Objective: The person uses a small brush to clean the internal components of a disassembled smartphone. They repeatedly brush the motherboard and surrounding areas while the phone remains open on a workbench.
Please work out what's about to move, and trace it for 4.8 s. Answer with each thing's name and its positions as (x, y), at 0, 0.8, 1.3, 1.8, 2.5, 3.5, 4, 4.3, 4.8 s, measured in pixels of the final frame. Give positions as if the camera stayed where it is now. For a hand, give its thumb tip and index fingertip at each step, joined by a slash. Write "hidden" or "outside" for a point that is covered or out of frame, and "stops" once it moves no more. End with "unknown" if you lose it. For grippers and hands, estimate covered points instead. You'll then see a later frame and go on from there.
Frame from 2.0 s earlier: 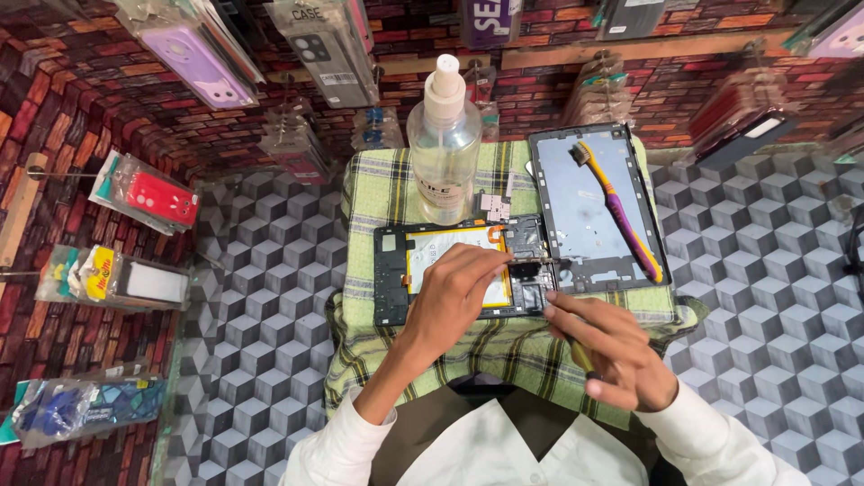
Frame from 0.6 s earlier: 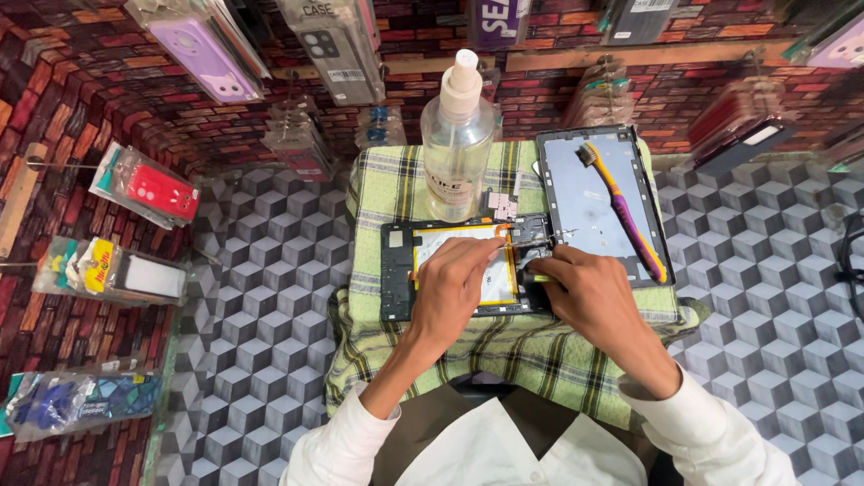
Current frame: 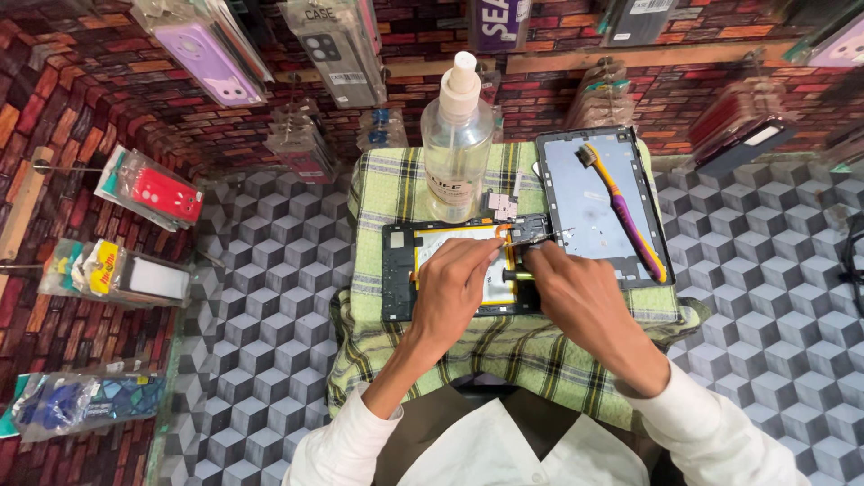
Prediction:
black and green screwdriver: (527, 277) (611, 189) (649, 209) (659, 245) (614, 256) (611, 284) stops
blue motherboard: (532, 240) (530, 245) (528, 252) (528, 259) stops
left hand: (488, 256)/(499, 237) (500, 262)/(504, 247) (501, 278)/(506, 253) (499, 286)/(513, 253) (515, 284)/(515, 254) (515, 282)/(513, 246) (515, 283)/(513, 242) (515, 283)/(516, 248) (516, 284)/(519, 249)
right hand: (549, 280)/(541, 266) (605, 194)/(601, 177) (637, 223)/(624, 214) (650, 248)/(652, 232) (585, 265)/(623, 233) (571, 277)/(593, 279) (571, 279)/(584, 274) (569, 275)/(578, 268) (572, 273)/(577, 266)

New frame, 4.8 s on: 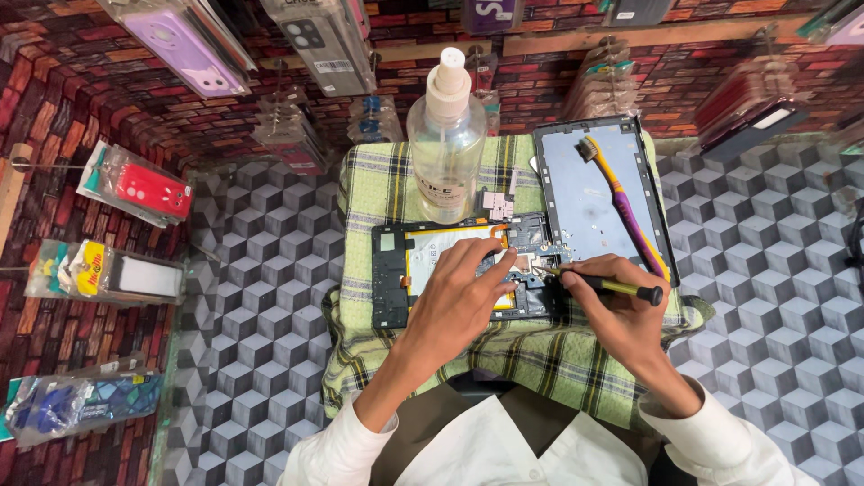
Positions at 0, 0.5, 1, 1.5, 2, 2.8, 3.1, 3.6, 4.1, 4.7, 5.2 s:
black and green screwdriver: (612, 286) (602, 303) (591, 317) (606, 322) (612, 296) (599, 269) (564, 324) (585, 300) (595, 287) (591, 298) (559, 338)
blue motherboard: (529, 262) (529, 262) (529, 261) (528, 265) (530, 265) (530, 269) (530, 270) (534, 288) (531, 272) stops
left hand: (512, 288)/(514, 253) (511, 289)/(519, 260) (510, 288)/(512, 246) (515, 295)/(515, 254) (515, 286)/(511, 256) (511, 285)/(511, 261) (511, 286)/(510, 263) (519, 298)/(515, 281) (484, 292)/(512, 255) (483, 291)/(510, 260) (493, 291)/(509, 266)
right hand: (570, 276)/(575, 268) (560, 285)/(571, 282) (556, 301)/(569, 288) (572, 308)/(610, 293) (582, 302)/(588, 282) (577, 271)/(624, 265) (578, 344)/(546, 290) (568, 283)/(612, 306) (576, 283)/(626, 283) (566, 289)/(622, 303) (563, 359)/(546, 294)

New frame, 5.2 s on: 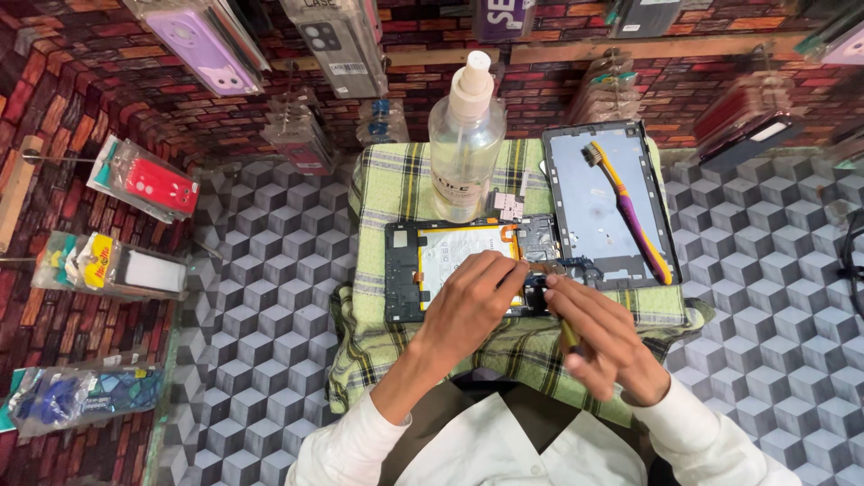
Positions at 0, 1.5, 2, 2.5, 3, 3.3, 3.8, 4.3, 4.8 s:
black and green screwdriver: (570, 333) (608, 300) (662, 316) (651, 327) (637, 318) (637, 315) (636, 311) stops
left hand: (503, 288)/(520, 264) (502, 291)/(519, 277) (491, 289)/(516, 272) (503, 279)/(522, 261) (522, 282)/(527, 243) (522, 286)/(521, 252) (529, 294)/(522, 258) (520, 285)/(522, 259) (524, 288)/(522, 268)
right hand: (574, 354)/(557, 291) (581, 292)/(634, 306) (627, 306)/(709, 323) (621, 314)/(695, 339) (609, 304)/(672, 325) (610, 302)/(676, 319) (608, 300)/(674, 317) (617, 303)/(681, 317) (615, 299)/(677, 314)

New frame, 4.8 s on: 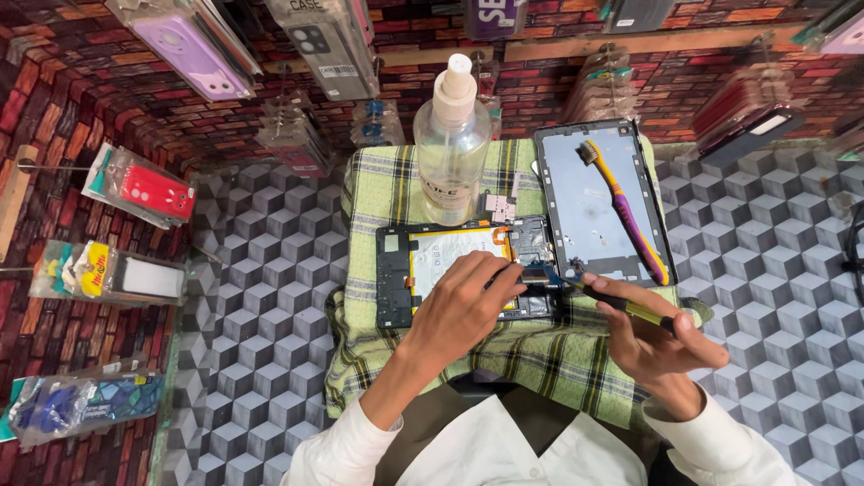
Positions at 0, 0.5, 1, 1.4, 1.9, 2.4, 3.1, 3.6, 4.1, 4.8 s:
black and green screwdriver: (635, 309) (627, 285) (598, 274) (599, 275) (595, 280) (578, 302) (556, 329) (554, 333) (613, 288) (629, 275)
left hand: (517, 291)/(514, 271) (519, 297)/(518, 272) (520, 297)/(521, 272) (520, 298)/(521, 269) (519, 299)/(520, 270) (517, 297)/(520, 272) (513, 296)/(518, 269) (507, 294)/(517, 267) (519, 299)/(518, 260) (516, 298)/(494, 250)
right hand: (609, 300)/(671, 316) (605, 283)/(663, 287) (582, 278)/(629, 267) (581, 278)/(627, 263) (580, 281)/(630, 269) (556, 294)/(598, 315) (551, 345)/(547, 289) (550, 348)/(546, 290) (582, 287)/(645, 284) (596, 274)/(666, 259)

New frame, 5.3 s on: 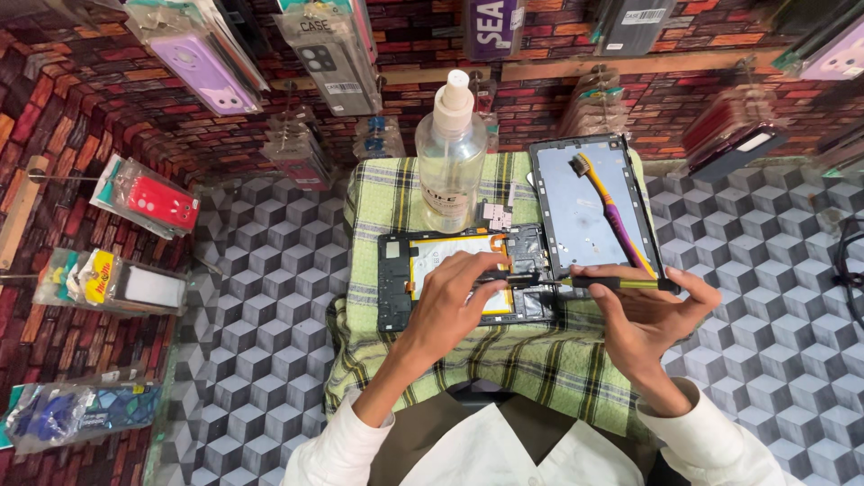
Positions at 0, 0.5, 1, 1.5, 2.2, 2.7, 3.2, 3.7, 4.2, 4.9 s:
black and green screwdriver: (626, 283) (628, 301) (615, 337) (617, 337) (619, 331) (616, 336) (613, 338) (602, 343) (619, 333) (602, 273)
left hand: (501, 285)/(503, 262) (487, 283)/(513, 266) stops
right hand: (594, 282)/(663, 267) (598, 294)/(662, 300) (590, 313)/(592, 307) (588, 310)/(592, 301) (598, 308)/(645, 325) (589, 310)/(611, 310) (592, 310)/(594, 299) (579, 325)/(587, 309) (588, 313)/(648, 343) (579, 281)/(622, 257)

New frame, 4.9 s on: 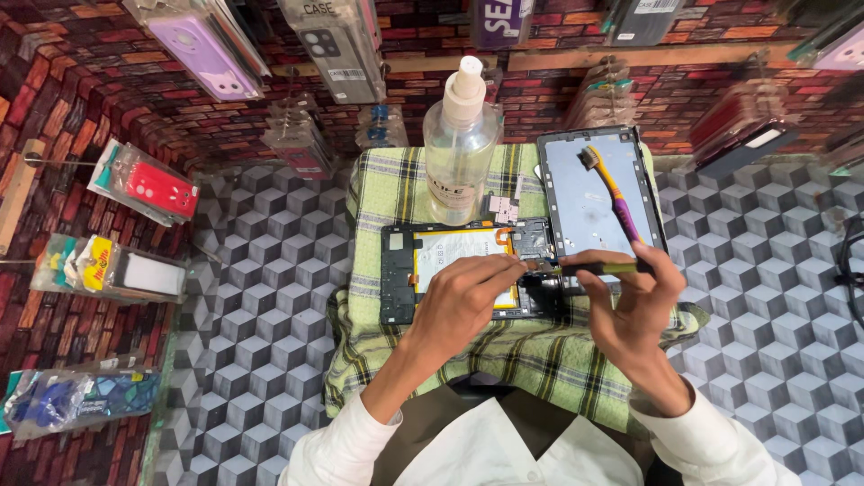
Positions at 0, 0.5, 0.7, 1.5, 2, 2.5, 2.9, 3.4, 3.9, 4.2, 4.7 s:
black and green screwdriver: (610, 267) (616, 265) (621, 257) (613, 246) (613, 253) (606, 268) (596, 283) (604, 289) (586, 300) (587, 301) (558, 357)
left hand: (490, 283)/(522, 263) (491, 283)/(518, 263) (493, 281)/(519, 263) (521, 299)/(520, 267) (523, 300)/(519, 261) (522, 300)/(524, 257) (521, 298)/(524, 258) (520, 298)/(523, 251) (522, 302)/(521, 254) (522, 301)/(521, 255) (515, 297)/(524, 254)
right hand: (586, 275)/(631, 251) (589, 265)/(643, 239) (594, 261)/(650, 222) (592, 253)/(634, 211) (591, 257)/(631, 221) (581, 271)/(618, 243) (571, 280)/(597, 251) (569, 290)/(602, 279) (554, 296)/(590, 295) (559, 293)/(603, 278) (546, 366)/(535, 309)

